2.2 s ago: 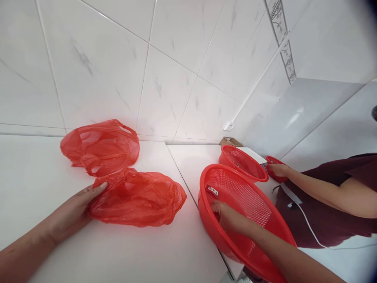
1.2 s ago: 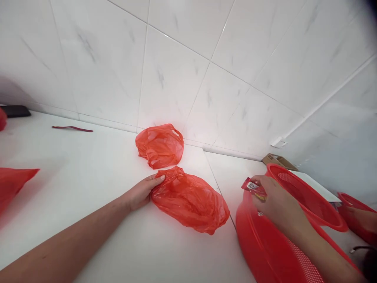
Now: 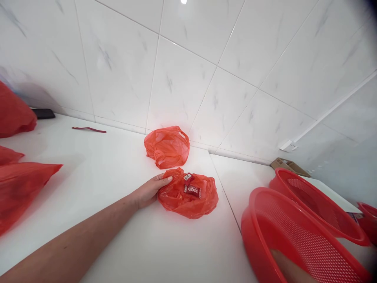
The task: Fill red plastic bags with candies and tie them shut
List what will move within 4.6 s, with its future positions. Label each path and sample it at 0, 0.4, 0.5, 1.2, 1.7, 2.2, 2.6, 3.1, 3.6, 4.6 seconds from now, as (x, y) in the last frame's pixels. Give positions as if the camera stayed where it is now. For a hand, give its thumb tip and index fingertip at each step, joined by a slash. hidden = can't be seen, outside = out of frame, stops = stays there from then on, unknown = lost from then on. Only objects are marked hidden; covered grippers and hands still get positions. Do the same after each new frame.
red plastic bag: (188, 197) (187, 196) (187, 196) (187, 199) (181, 199) (196, 200) (200, 191) (188, 207) (196, 205) (190, 202)
red wrapped candy packets: hidden (263, 196) (240, 184) (177, 196) (177, 196) (181, 196) hidden hidden hidden hidden
left hand: (173, 177)/(181, 177) (174, 178)/(183, 177) (173, 178)/(183, 177) (172, 178)/(181, 178) (170, 179)/(180, 177) (175, 188)/(179, 179) (165, 150)/(168, 151) (196, 164)/(198, 162) (191, 176)/(200, 179) (184, 174)/(186, 179)

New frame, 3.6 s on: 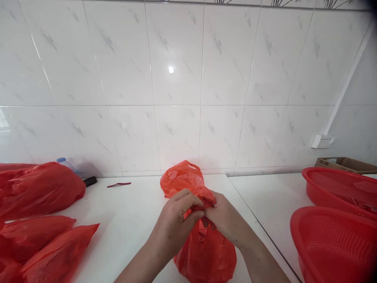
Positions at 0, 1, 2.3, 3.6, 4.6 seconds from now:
red plastic bag: (206, 245) (205, 243) (203, 247) (102, 206) hidden
left hand: (198, 212)/(206, 213) (193, 211)/(195, 215) (186, 213)/(190, 202) (71, 223)/(95, 199) (188, 206)/(188, 198)
right hand: (203, 210)/(200, 211) (209, 203)/(198, 194) (211, 200)/(205, 194) (218, 205)/(218, 203) (201, 218)/(203, 203)

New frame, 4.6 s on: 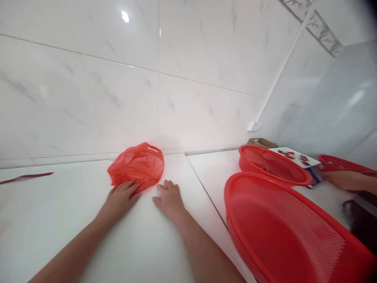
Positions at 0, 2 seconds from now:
red plastic bag: (137, 167) (145, 174)
red plastic colander basket: (292, 232) (274, 213)
left hand: (145, 190)/(146, 182) (138, 197)/(145, 191)
right hand: (159, 198)/(163, 184) (253, 166)/(257, 170)

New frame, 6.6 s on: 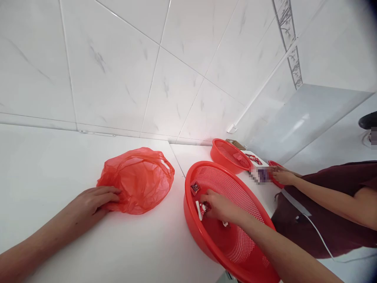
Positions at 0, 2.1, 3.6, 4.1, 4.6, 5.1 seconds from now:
red and white candy packets: (202, 209) (128, 190) stops
small dark red candy packet: (195, 188) (212, 188) (143, 183) stops
small red candy packet: hidden hidden hidden hidden (175, 185) (138, 173)
left hand: (113, 205)/(121, 200) (109, 205)/(111, 213) (107, 206)/(107, 215) (104, 209)/(110, 214) (107, 207)/(115, 211) (106, 209)/(112, 213)
right hand: (209, 215)/(200, 208) (214, 192)/(209, 191) unknown

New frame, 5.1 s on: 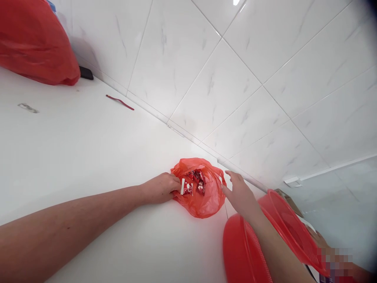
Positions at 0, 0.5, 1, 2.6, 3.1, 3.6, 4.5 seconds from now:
red plastic bag: (199, 187) (198, 182) (194, 174) (218, 183) (213, 201) (209, 205) (214, 207)
left hand: (174, 193)/(178, 199) (175, 185)/(175, 190) unknown
right hand: (224, 184)/(225, 173) (221, 177)/(221, 183) (198, 190)/(200, 198) (283, 174)/(272, 175) (253, 188)/(241, 159) (231, 193)/(232, 192) (241, 191)/(231, 187)

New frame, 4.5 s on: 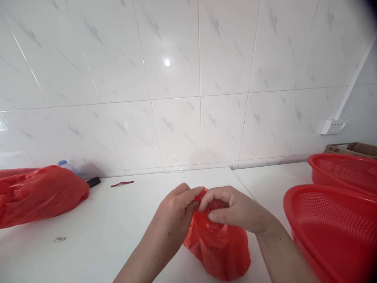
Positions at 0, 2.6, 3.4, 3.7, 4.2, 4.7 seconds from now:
red plastic bag: (217, 242) outside outside stops
large stuffed red plastic bag: (42, 194) (42, 194) (25, 200) (25, 201) (131, 173) (197, 173)
left hand: (193, 200)/(204, 203) outside/(12, 266) (50, 197)/(17, 195) (36, 201)/(34, 207) (126, 172)/(124, 177) (206, 206)/(204, 183)

